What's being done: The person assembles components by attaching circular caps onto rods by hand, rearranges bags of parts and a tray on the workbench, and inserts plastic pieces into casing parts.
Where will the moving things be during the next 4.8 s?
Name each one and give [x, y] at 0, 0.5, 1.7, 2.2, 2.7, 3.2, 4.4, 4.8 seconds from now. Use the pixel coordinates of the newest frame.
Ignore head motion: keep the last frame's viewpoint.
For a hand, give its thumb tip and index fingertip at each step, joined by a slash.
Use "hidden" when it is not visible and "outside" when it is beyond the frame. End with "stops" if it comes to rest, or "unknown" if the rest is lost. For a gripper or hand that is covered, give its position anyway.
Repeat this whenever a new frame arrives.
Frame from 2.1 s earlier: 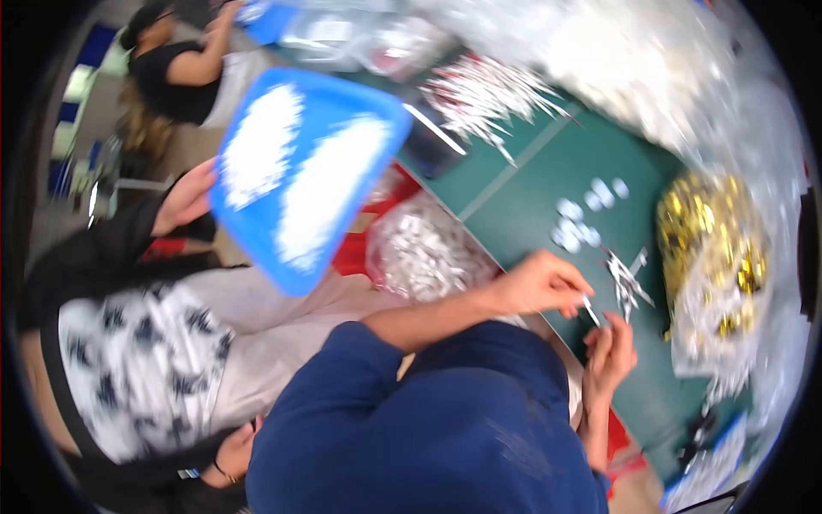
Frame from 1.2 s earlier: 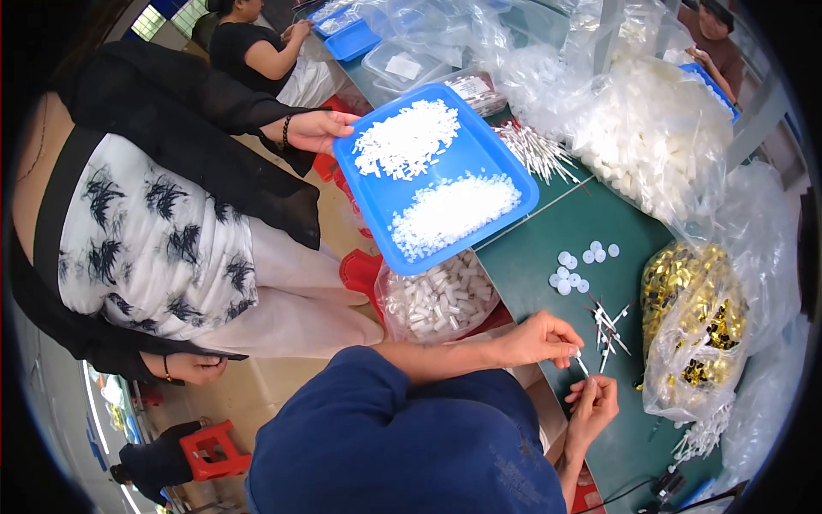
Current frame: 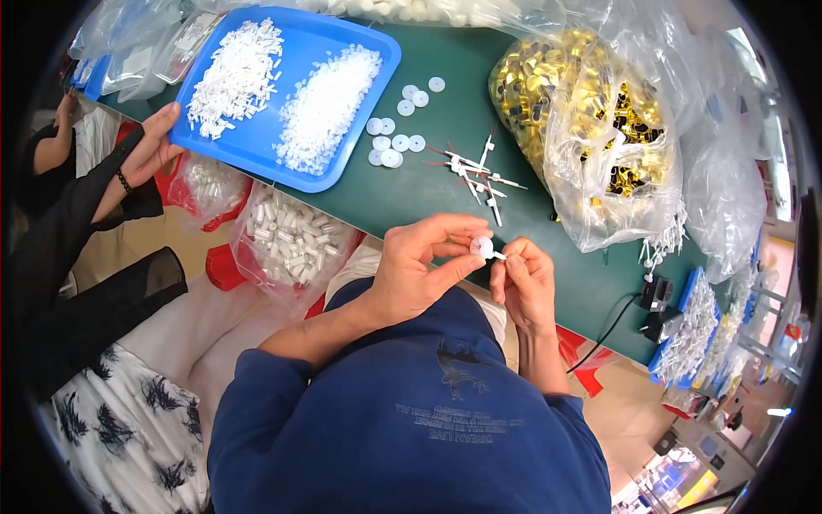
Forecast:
white plastic rod: [500, 256] [510, 239] [510, 241] [506, 235] [515, 247] [524, 251] [507, 217] [508, 218]
translucent circular cap: [482, 247] [489, 220] [493, 222] [486, 214] [501, 228] [517, 243] [489, 203] [486, 203]
left hand: [477, 258]/[481, 220] [482, 229]/[483, 198] [480, 226]/[489, 207] [474, 217]/[483, 202] [497, 239]/[505, 219] [510, 252]/[518, 229] [486, 206]/[488, 194] [484, 201]/[484, 191]
right hand: [514, 252]/[503, 260] [526, 244]/[522, 241] [518, 247]/[518, 250] [520, 244]/[520, 248] [528, 244]/[516, 258] [534, 254]/[528, 256] [512, 222]/[510, 229] [513, 222]/[511, 229]

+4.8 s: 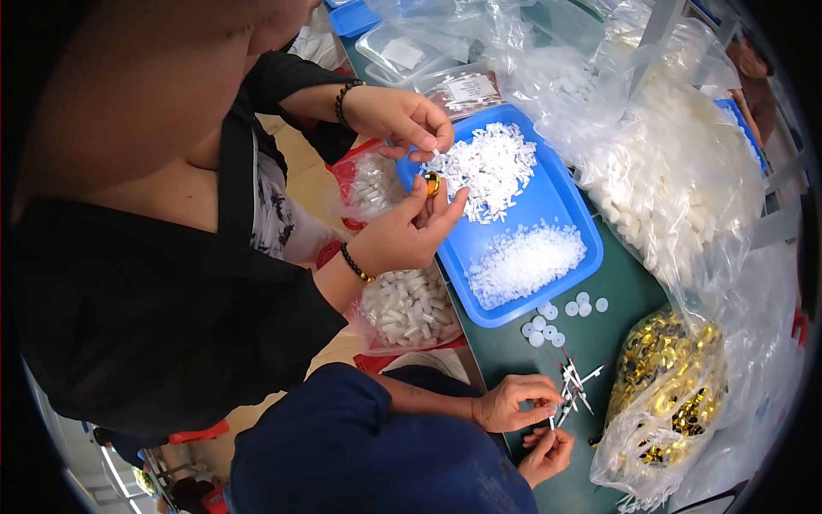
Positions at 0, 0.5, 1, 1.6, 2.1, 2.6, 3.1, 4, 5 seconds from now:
white plastic rod: [552, 424] [554, 422] [555, 421] [557, 420] [556, 414] [559, 410] [554, 411] [545, 411] [548, 399]
translucent circular cap: [551, 410] [552, 408] [551, 405] [553, 404] [553, 399] hidden hidden [543, 405] [543, 384]
left hand: [551, 409]/[556, 402] [550, 407]/[560, 398] [552, 406]/[563, 397] [553, 407]/[563, 397] [554, 403]/[569, 385] unknown

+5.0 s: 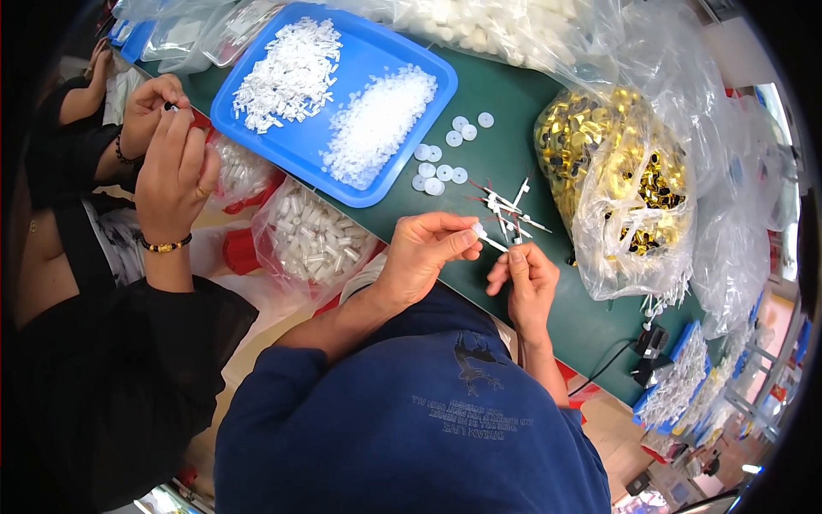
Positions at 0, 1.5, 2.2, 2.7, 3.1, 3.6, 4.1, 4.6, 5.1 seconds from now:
white plastic rod: [497, 245] [499, 231] [500, 227] [499, 231] [498, 229] [495, 234] [487, 237] hidden hidden
translucent circular cap: [478, 231] [483, 218] [484, 214] [483, 218] [481, 215] [481, 219] [470, 220] [490, 250] [494, 257]
left hand: [466, 236]/[476, 221] [476, 221]/[485, 213] [475, 215]/[482, 205] [476, 219]/[482, 214] [473, 214]/[481, 209] [472, 221]/[480, 213] [465, 227]/[471, 204] [488, 263]/[496, 234] [491, 269]/[503, 246]
right hand: [512, 250]/[501, 261] [516, 236]/[507, 250] [508, 239]/[503, 242] [509, 239]/[501, 243] [506, 237]/[499, 242] [508, 243]/[497, 244] [491, 247]/[489, 241] [495, 246]/[499, 226] [499, 244]/[496, 231]

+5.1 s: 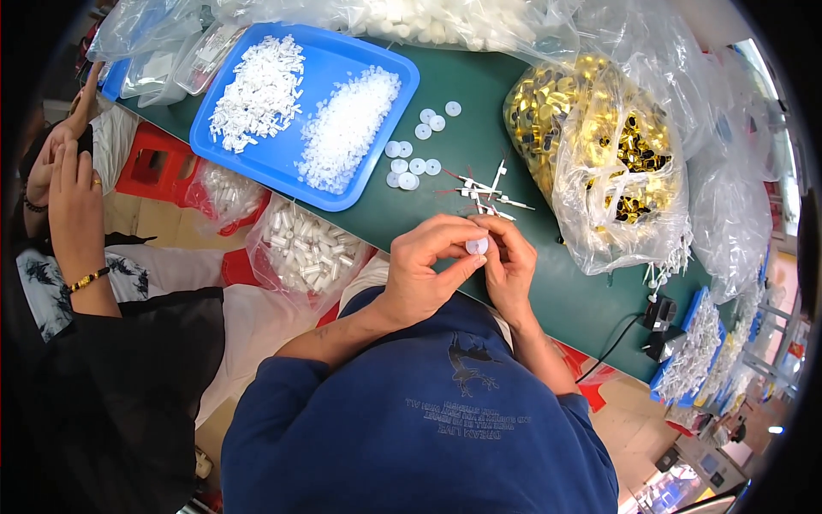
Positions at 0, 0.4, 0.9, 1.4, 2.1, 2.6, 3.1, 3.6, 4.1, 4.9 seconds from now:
white plastic rod: hidden hidden [463, 223] [463, 226] [465, 229] [466, 233] [486, 240] [479, 232] stops
translucent circular cap: [477, 245] [476, 245] [448, 210] [450, 211] [448, 213] [460, 226] [475, 226] [462, 217] stops
left hand: [475, 258]/[483, 233] [475, 258]/[482, 231] [435, 214]/[444, 196] [438, 215]/[446, 199] [438, 218]/[446, 200] [453, 234]/[460, 214] [469, 232]/[474, 215] [459, 222]/[465, 204] [456, 224]/[463, 205] [453, 219]/[462, 202]
right hand: [483, 233]/[478, 220] [480, 233]/[477, 222] [479, 235]/[478, 231] [476, 234]/[473, 242] [470, 235]/[477, 225] [465, 236]/[467, 231] [480, 248]/[485, 233] [488, 242]/[485, 236] stops

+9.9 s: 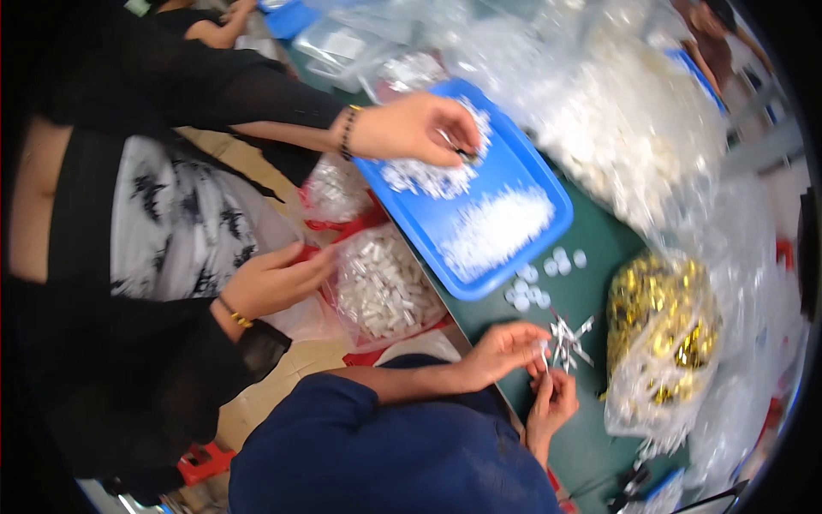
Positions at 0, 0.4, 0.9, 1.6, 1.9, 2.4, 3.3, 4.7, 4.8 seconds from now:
white plastic rod: [546, 361] [536, 353] [554, 369] [563, 379] [564, 375] [573, 407] [560, 377] [574, 350] [573, 351]
translucent circular cap: [542, 346] [535, 335] [551, 360] [560, 386] [556, 392] [551, 365] [550, 360] [576, 350] [575, 349]
left hand: [539, 345]/[550, 336] [531, 340]/[545, 324] [545, 368]/[561, 348] [550, 390]/[573, 373] [549, 397]/[571, 378] [544, 374]/[561, 354] [541, 365]/[558, 351] [567, 334]/[576, 328] [569, 330]/[579, 332]
right hand: [549, 371]/[547, 371] [541, 364]/[544, 360] [565, 373]/[561, 369] [571, 372]/[567, 369] [573, 372]/[567, 370] [586, 424]/[594, 427] [559, 390]/[570, 389] [582, 384]/[581, 389] [580, 383]/[579, 388]

